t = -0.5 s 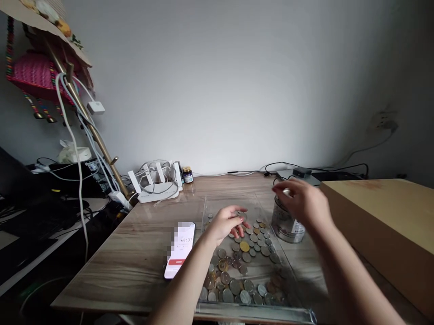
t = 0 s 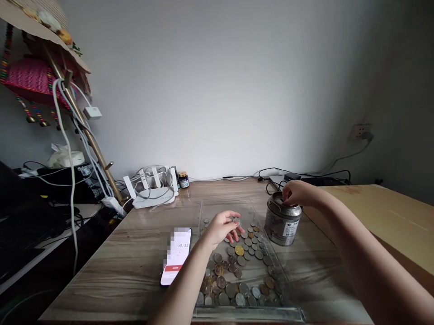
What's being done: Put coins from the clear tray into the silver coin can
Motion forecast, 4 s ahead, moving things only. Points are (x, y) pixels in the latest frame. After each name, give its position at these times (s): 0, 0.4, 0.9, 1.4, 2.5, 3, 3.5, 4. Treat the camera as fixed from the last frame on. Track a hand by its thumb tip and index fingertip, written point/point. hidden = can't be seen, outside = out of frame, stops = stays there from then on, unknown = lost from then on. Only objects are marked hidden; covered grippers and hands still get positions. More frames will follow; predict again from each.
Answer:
silver coin: hidden hidden hidden hidden (229, 222) (230, 222) (246, 205) (283, 197)
silver coin: (235, 219) (236, 219) (233, 214) (282, 194) hidden hidden hidden hidden
left hand: (240, 222)/(240, 217) (240, 221)/(239, 214) (233, 213)/(238, 213) (232, 217)/(234, 209) (226, 207)/(236, 210) (225, 207)/(236, 210) (232, 209)/(241, 210) (248, 235)/(246, 227)
right hand: (286, 202)/(286, 204) (274, 186)/(277, 188) (242, 203)/(240, 204) (284, 195)/(285, 196) (263, 196)/(264, 195) (268, 192)/(267, 191) (251, 206)/(248, 205) (283, 198)/(284, 197)

